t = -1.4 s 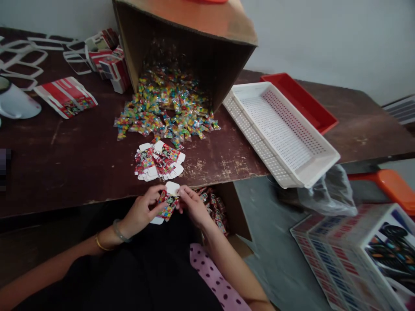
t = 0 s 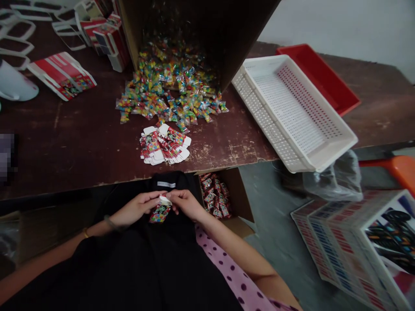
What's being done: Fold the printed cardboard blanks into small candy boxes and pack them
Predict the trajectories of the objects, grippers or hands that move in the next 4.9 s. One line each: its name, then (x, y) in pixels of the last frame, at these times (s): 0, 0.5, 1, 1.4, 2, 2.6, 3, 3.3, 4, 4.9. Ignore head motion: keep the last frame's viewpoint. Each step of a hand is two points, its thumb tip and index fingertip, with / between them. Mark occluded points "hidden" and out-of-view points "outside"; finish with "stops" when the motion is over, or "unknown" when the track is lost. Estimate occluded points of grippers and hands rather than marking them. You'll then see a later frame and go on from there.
printed cardboard candy box: (160, 211) (158, 211) (175, 195) (189, 182) (173, 178) (166, 182) (166, 182) (165, 192) hidden hidden
printed cardboard candy box: hidden hidden hidden hidden hidden hidden hidden (176, 138) (187, 134) (158, 188)
clear packet of colorful candy: hidden hidden (206, 124) (204, 123) (185, 165) hidden hidden hidden hidden hidden
right hand: (166, 194)/(163, 202) (164, 207)/(157, 196) (205, 133)/(206, 123) (201, 134)/(202, 124) (181, 169)/(183, 166) (175, 176)/(173, 165) (172, 174)/(166, 169) (178, 186)/(170, 180) (189, 140)/(186, 140) (167, 184)/(164, 174)

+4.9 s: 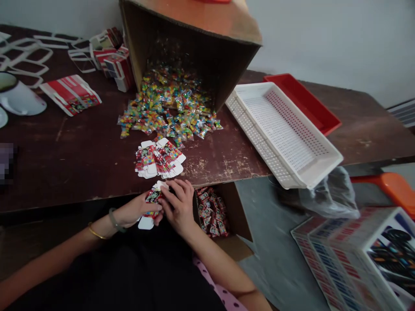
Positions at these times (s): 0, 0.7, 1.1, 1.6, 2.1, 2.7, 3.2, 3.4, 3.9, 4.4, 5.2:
printed cardboard candy box: (152, 204) (166, 203) (165, 224) (153, 237) (147, 237) (149, 236) (144, 204) (142, 192) (171, 189) (165, 190) hidden
clear packet of colorful candy: hidden hidden hidden hidden hidden hidden (203, 130) (199, 157) (179, 178) hidden hidden
left hand: (165, 208)/(162, 207) (169, 204)/(167, 201) (168, 227)/(170, 216) (157, 224)/(164, 207) (153, 232)/(165, 218) (156, 233)/(164, 218) unknown
right hand: (161, 199)/(159, 188) (172, 205)/(169, 198) (172, 222)/(174, 202) (159, 229)/(156, 221) (152, 220)/(150, 219) (155, 228)/(146, 227) (199, 141)/(199, 133) (189, 176)/(193, 161) (180, 176)/(178, 173) (171, 185)/(167, 180) (183, 186)/(179, 183)

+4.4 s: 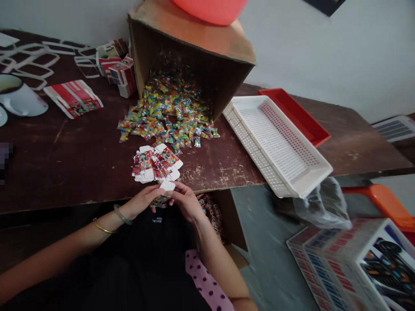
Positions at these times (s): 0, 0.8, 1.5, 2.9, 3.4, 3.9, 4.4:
printed cardboard candy box: hidden (167, 158) (160, 188) (167, 217) (150, 244) (149, 240) (145, 242)
left hand: (167, 189)/(171, 192) (165, 202)/(171, 195) (169, 192)/(171, 189) (164, 215)/(168, 198) (155, 225)/(155, 218) (152, 235)/(159, 215) (149, 237)/(157, 218)
right hand: (168, 191)/(164, 186) (179, 193)/(175, 189) (164, 192)/(164, 178) (180, 206)/(176, 203) (155, 227)/(149, 224) (154, 224)/(149, 224) (152, 230)/(145, 228)

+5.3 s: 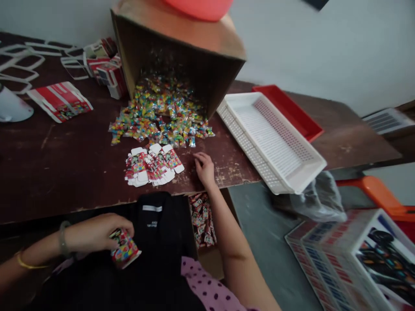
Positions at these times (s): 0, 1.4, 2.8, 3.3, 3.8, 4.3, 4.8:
printed cardboard candy box: (124, 249) (148, 206) hidden hidden hidden hidden hidden
printed cardboard candy box: (173, 159) (173, 159) (169, 157) (151, 201) (152, 210) (151, 247) (144, 250)
left hand: (117, 243)/(133, 238) (152, 198)/(160, 201) (154, 198)/(162, 194) (161, 205)/(162, 201) (160, 210)/(154, 213) (153, 234)/(156, 233) (146, 238)/(158, 220)
right hand: (195, 161)/(191, 156) (156, 201)/(153, 190) (177, 167)/(175, 159) (153, 201)/(151, 193) (157, 206)/(157, 201) (159, 234)/(156, 229) (148, 235)/(142, 233)

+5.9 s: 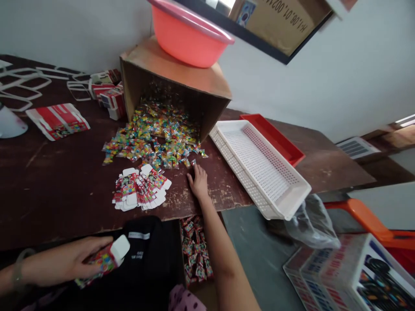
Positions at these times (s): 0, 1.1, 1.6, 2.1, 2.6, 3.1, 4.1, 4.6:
printed cardboard candy box: (104, 261) (134, 238) (133, 235) hidden hidden hidden hidden hidden
printed cardboard candy box: hidden (155, 182) (155, 182) (157, 181) (138, 208) (132, 254) (115, 287) (119, 287)
left hand: (106, 265)/(114, 257) (143, 231)/(147, 233) (140, 237)/(145, 233) (145, 224)/(154, 220) (145, 208)/(151, 200) (146, 263)/(144, 259) (125, 274)/(141, 255) (126, 283)/(144, 254)
right hand: (189, 174)/(194, 164) (141, 231)/(141, 220) (141, 229)/(133, 224) (168, 195)/(164, 186) (155, 213)/(155, 198) (140, 252)/(145, 250) (123, 269)/(120, 266) (125, 286)/(118, 274)

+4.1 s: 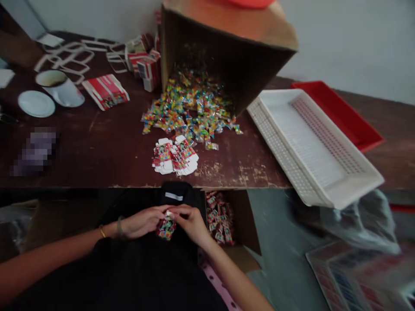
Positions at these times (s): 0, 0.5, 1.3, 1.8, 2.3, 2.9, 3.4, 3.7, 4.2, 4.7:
printed cardboard candy box: (167, 225) (168, 227) (185, 191) (185, 185) (181, 193) (180, 195) (180, 191) (184, 204) hidden hidden
printed cardboard candy box: hidden hidden hidden hidden (188, 150) (188, 150) (188, 150) (188, 150) (185, 148) (198, 150)
clear packet of colorful candy: (211, 146) (211, 146) (202, 169) (201, 166) stops
clear packet of colorful candy: hidden hidden (204, 174) (191, 177) hidden hidden hidden hidden hidden hidden
left hand: (169, 220)/(180, 210) (170, 227)/(181, 211) (188, 196)/(189, 193) (190, 192)/(189, 190) (181, 184)/(186, 194) (184, 194)/(187, 195) (181, 197)/(187, 193) (188, 203)/(196, 198) (180, 189)/(184, 188) (181, 178)/(185, 173)
right hand: (169, 216)/(165, 214) (170, 229)/(164, 220) (208, 177)/(202, 176) (195, 174)/(192, 174) (188, 184)/(182, 187) (182, 195)/(180, 190) (184, 188)/(180, 183) (196, 200)/(190, 194) (186, 155)/(191, 143) (205, 153)/(204, 154)

